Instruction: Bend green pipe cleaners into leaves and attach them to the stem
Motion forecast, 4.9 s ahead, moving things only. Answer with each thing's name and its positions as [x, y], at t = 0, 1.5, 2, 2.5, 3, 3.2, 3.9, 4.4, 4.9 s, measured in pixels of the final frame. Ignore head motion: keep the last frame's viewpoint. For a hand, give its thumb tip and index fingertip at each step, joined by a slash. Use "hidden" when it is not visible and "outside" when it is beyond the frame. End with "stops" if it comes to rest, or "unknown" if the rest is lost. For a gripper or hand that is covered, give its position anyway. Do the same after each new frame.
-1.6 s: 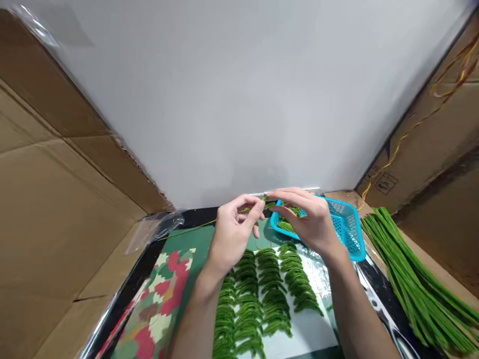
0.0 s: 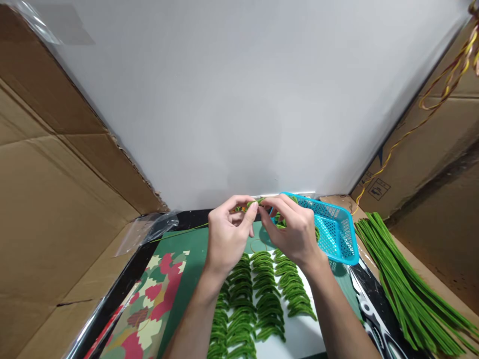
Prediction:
short green pipe cleaner: [259, 201] [268, 215] [296, 234] [305, 240] [304, 243] [311, 243] [318, 249] [320, 244] [318, 242]
left hand: [261, 205]/[257, 205] [263, 214]/[268, 221] [303, 238]/[291, 238] [312, 241]/[301, 243] [304, 238]/[310, 247] [313, 241]/[313, 247] [319, 249]/[325, 260] [327, 249]/[323, 257] [319, 245]/[323, 249]
right hand: [263, 207]/[259, 209] [268, 216]/[271, 225] [312, 244]/[295, 239] [314, 246]/[306, 247] [315, 248]/[307, 256] [316, 252]/[310, 253] [333, 262]/[326, 276] [331, 256]/[323, 260] [326, 248]/[330, 267]

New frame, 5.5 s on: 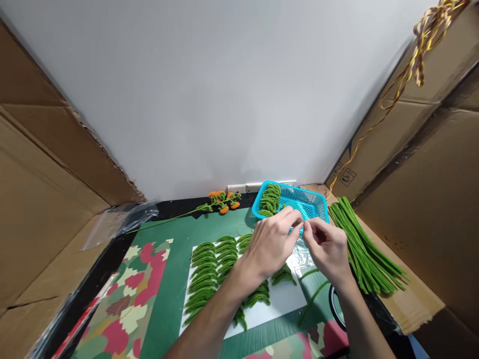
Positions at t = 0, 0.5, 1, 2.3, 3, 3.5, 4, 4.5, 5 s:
short green pipe cleaner: [302, 224] [310, 227] [318, 233] [304, 300] [302, 298] [298, 294] [292, 279] [294, 283] [291, 280]
left hand: [302, 225]/[303, 230] [307, 228]/[305, 233] [315, 237]/[311, 244] [297, 304]/[299, 320] [301, 302]/[305, 305] [295, 297]/[297, 298] [283, 286]/[288, 285] [287, 288]/[291, 286] [285, 288]/[289, 292]
right hand: [304, 225]/[305, 240] [311, 226]/[314, 242] [320, 234]/[320, 246] [308, 302]/[306, 312] [309, 300]/[308, 312] [305, 296]/[305, 307] [302, 280]/[296, 273] [304, 280]/[301, 283] [303, 286]/[299, 290]

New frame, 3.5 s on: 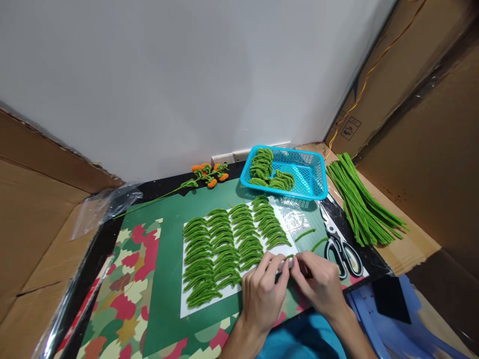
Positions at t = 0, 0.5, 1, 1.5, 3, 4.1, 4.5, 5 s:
short green pipe cleaner: [288, 257] [281, 244] [282, 248] [280, 246] [281, 244] [281, 247] [279, 243] [277, 242]
left hand: [285, 261]/[287, 261] [273, 252]/[278, 251] [277, 254]/[280, 252] [274, 255]/[278, 257] [287, 248]/[284, 239] [276, 252]/[282, 248] [276, 250]/[282, 248] [270, 249]/[276, 244]
right hand: [295, 259]/[295, 268] [292, 245]/[285, 239] [293, 245]/[291, 248] [293, 251]/[289, 254] [295, 254]/[291, 253] [289, 249]/[282, 248] [289, 246]/[281, 246] [287, 243]/[281, 242]

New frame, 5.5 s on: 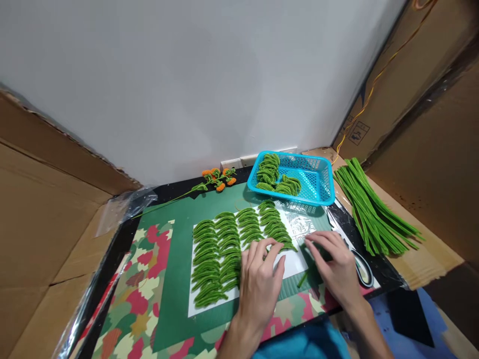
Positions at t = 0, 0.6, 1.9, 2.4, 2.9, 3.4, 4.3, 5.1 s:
short green pipe cleaner: [312, 236] [305, 234] [207, 165] [181, 166] [175, 177] [190, 157] [208, 160] [201, 164]
left hand: [279, 255]/[285, 246] [298, 273]/[313, 266] [230, 175]/[231, 186] [200, 162]/[208, 171] [192, 162]/[204, 178] [200, 166]/[210, 188] [214, 171]/[217, 184] [221, 170]/[230, 166]
right hand: [308, 243]/[305, 239] [316, 232]/[312, 236] [234, 159]/[224, 161] [224, 177]/[215, 168] [223, 189]/[210, 196] [231, 172]/[212, 177] [236, 175]/[229, 182] [226, 178]/[221, 181]

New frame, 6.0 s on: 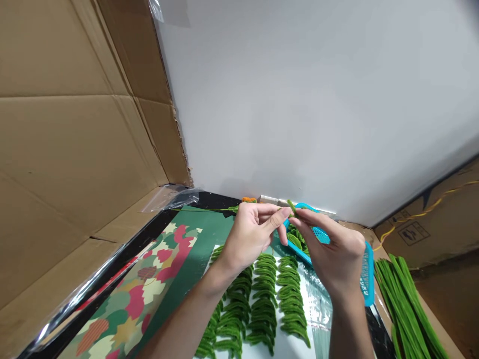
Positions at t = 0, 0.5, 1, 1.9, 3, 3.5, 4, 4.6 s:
left hand: [295, 209]/[293, 227] [296, 210]/[289, 231] [287, 200]/[280, 219] [302, 224]/[289, 219] [299, 212]/[289, 214] [295, 213]/[291, 210] [296, 209]/[288, 211] [297, 209]/[285, 219]
right hand: [297, 220]/[296, 214] [296, 220]/[287, 219] [293, 219]/[285, 212] [295, 218]/[284, 211] [303, 213]/[299, 217] [300, 216]/[297, 216] [301, 215]/[294, 217] [297, 217]/[291, 215]

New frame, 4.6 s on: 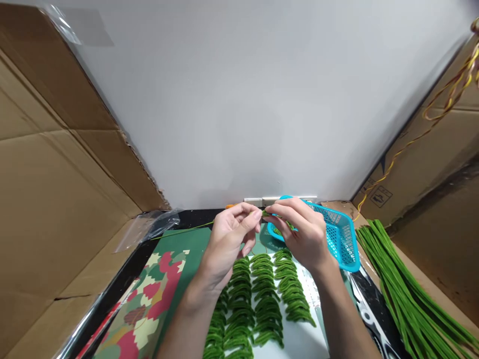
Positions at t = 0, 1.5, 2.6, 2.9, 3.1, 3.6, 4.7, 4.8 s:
short green pipe cleaner: [265, 213] [269, 214] [268, 213] [273, 218] [275, 220] [281, 224] [269, 226] [267, 229]
left hand: [266, 209]/[260, 220] [267, 209]/[263, 223] [267, 207]/[263, 228] [277, 217]/[271, 228] [278, 218]/[274, 230] [278, 233]/[281, 242] [250, 234]/[269, 228] [252, 237]/[267, 232]
right hand: [270, 216]/[264, 215] [274, 218]/[269, 221] [276, 214]/[268, 219] [276, 217]/[272, 222] [277, 220]/[275, 226] [276, 221]/[283, 231] [271, 220]/[272, 236] [271, 222]/[271, 239]

